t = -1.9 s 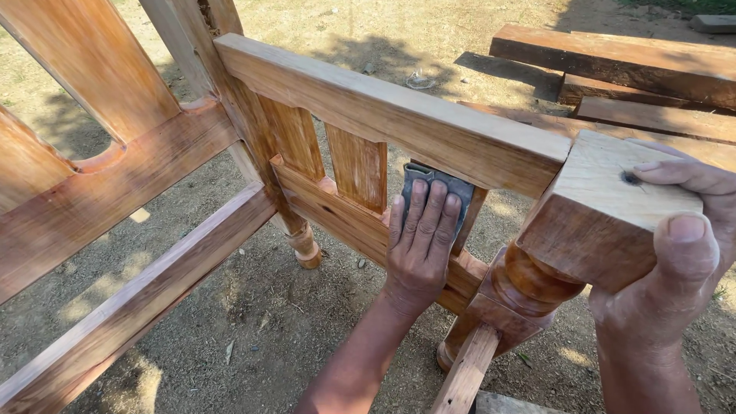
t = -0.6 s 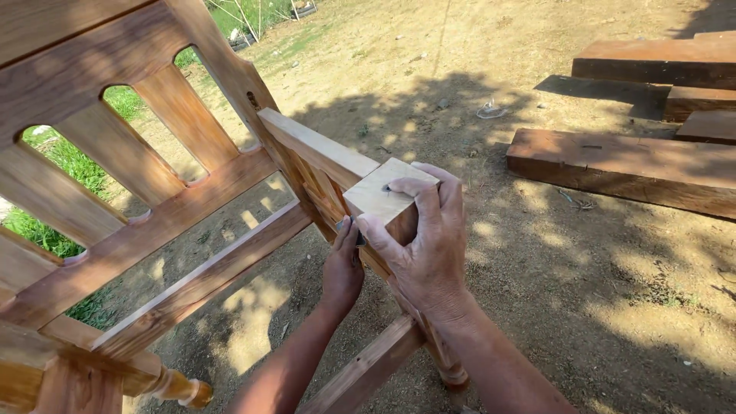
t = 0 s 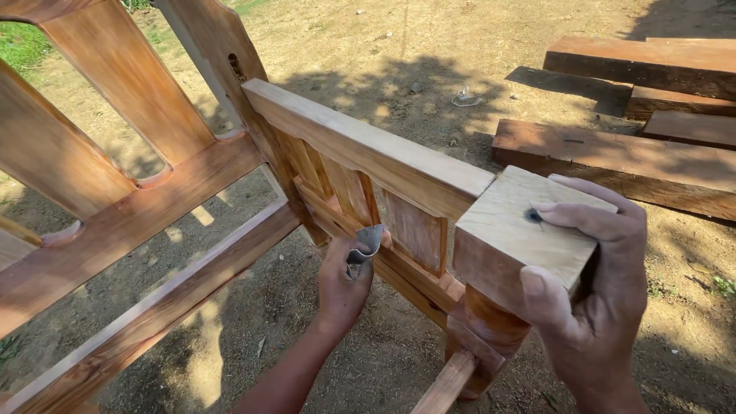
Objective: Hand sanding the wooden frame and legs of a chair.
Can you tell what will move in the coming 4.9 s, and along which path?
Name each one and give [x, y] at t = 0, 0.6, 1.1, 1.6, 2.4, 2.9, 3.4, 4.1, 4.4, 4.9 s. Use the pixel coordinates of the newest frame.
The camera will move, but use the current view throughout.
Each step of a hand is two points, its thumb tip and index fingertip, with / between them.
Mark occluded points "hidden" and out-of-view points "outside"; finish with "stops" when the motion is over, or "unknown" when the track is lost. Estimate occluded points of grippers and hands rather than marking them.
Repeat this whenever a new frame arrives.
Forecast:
folded gray sandpaper: [365, 245] [395, 264] [402, 267] [400, 262] [414, 260] [397, 250] [386, 247] [397, 214] [411, 252] [415, 256]
left hand: [367, 260]/[363, 244] [389, 271]/[388, 267] [401, 279]/[407, 266] [405, 278]/[407, 259] [420, 271]/[420, 262] [410, 266]/[412, 257] [398, 257]/[400, 249] [411, 225]/[401, 218] [422, 287]/[433, 262] [424, 289]/[436, 266]
right hand: [526, 267]/[557, 227] [531, 278]/[556, 241] [532, 295]/[553, 247] [533, 284]/[564, 231] [561, 278]/[577, 237] [536, 288]/[570, 237] [526, 283]/[548, 247] [499, 276]/[537, 227] [514, 274]/[548, 225] [538, 278]/[572, 225]

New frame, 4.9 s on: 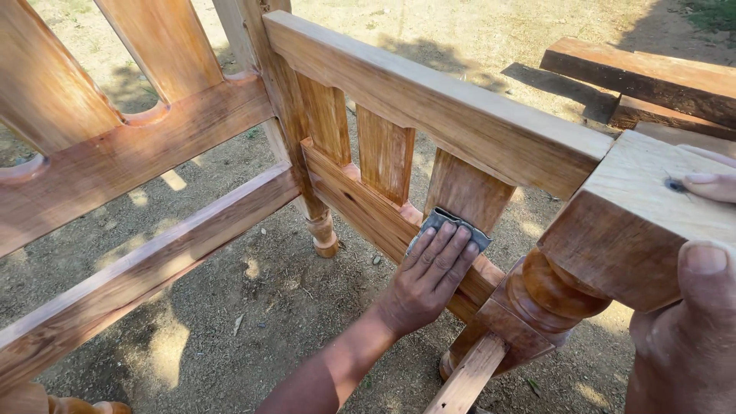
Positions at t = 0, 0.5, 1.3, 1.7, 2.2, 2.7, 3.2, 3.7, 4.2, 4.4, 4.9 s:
folded gray sandpaper: [451, 232] [458, 249] [450, 211] [446, 190] [461, 193] [450, 211] [442, 241] [454, 202] [457, 202] [448, 236] [446, 242]
left hand: [458, 270]/[476, 245] [466, 285]/[492, 270] [469, 262]/[493, 227] [469, 237]/[495, 206] [483, 244]/[503, 214] [467, 260]/[493, 231] [460, 286]/[490, 256] [471, 254]/[494, 227] [472, 257]/[496, 227] [463, 284]/[494, 256] [454, 287]/[494, 261]
right hand: [715, 252]/[720, 197] [683, 263]/[709, 210] outside outside outside outside [628, 295]/[613, 255] [560, 341]/[570, 266] [560, 338]/[568, 270] [560, 338]/[563, 269] [565, 344]/[566, 272]

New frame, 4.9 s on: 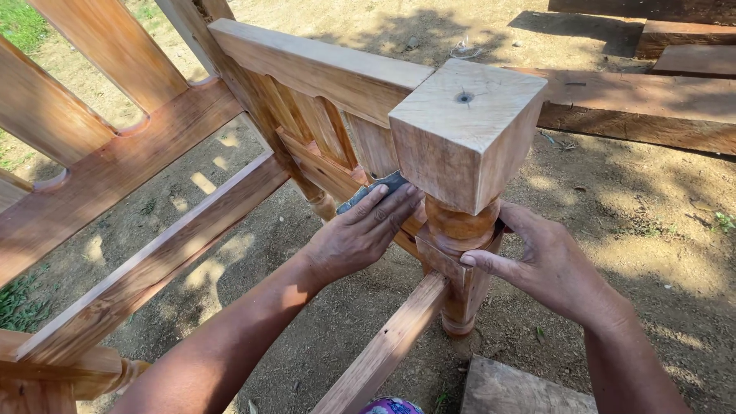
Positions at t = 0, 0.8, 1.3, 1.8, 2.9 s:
folded gray sandpaper: [373, 191] [384, 186] [375, 190] [374, 181] [375, 150]
left hand: [386, 230]/[416, 202] [412, 228]/[422, 201] [395, 227]/[418, 202] [394, 223]/[416, 197] [398, 199]/[417, 172]

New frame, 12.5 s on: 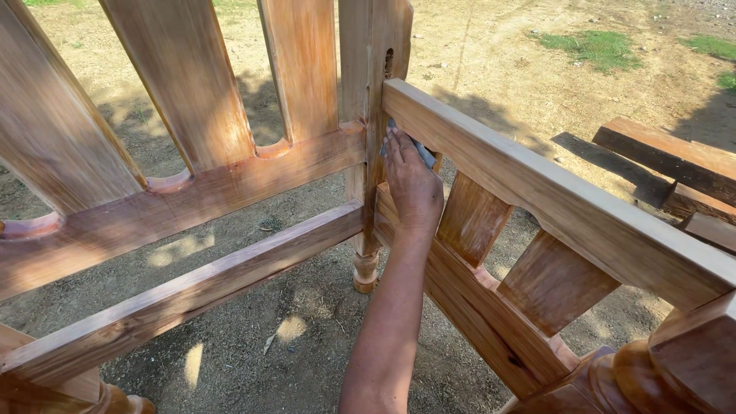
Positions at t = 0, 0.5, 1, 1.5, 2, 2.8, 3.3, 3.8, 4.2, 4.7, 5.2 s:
folded gray sandpaper: [412, 145] [420, 154] [429, 153] [432, 153] [438, 163] [444, 180] [448, 178] [450, 178] [436, 161] [429, 150] [430, 143]
left hand: [418, 166]/[393, 129] [422, 178]/[404, 136] [434, 177]/[415, 136] [439, 174]/[416, 130] [441, 177]/[423, 139] [440, 196]/[433, 162] [446, 200]/[439, 159] [450, 198]/[440, 159] [434, 180]/[423, 138] [430, 168]/[415, 126] [432, 161]/[417, 124]

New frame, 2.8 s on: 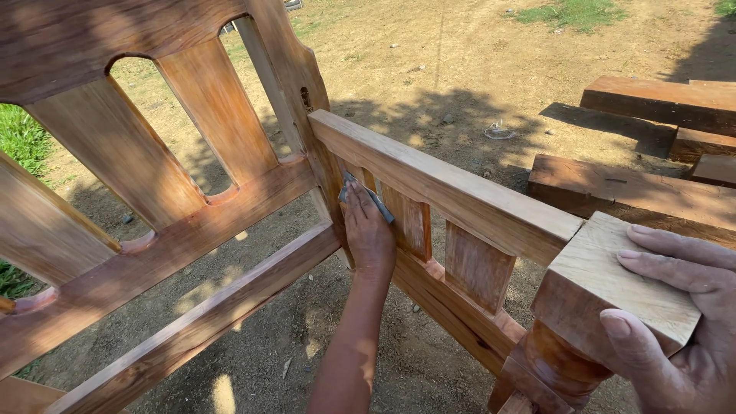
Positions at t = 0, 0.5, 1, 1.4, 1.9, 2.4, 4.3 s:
folded gray sandpaper: [368, 197] [370, 195] [370, 195] [359, 182] [350, 175] [350, 168] [354, 195]
left hand: [371, 212]/[352, 184] [376, 213]/[354, 181] [377, 211]/[354, 182] [363, 198]/[341, 166] [356, 189]/[332, 158] [357, 182]/[333, 155] [373, 219]/[342, 183]
right hand: [599, 301]/[644, 279] [596, 308]/[642, 284] [593, 306]/[637, 280] [592, 303]/[632, 271] [595, 306]/[631, 268] [599, 304]/[629, 263] [603, 310]/[627, 272]

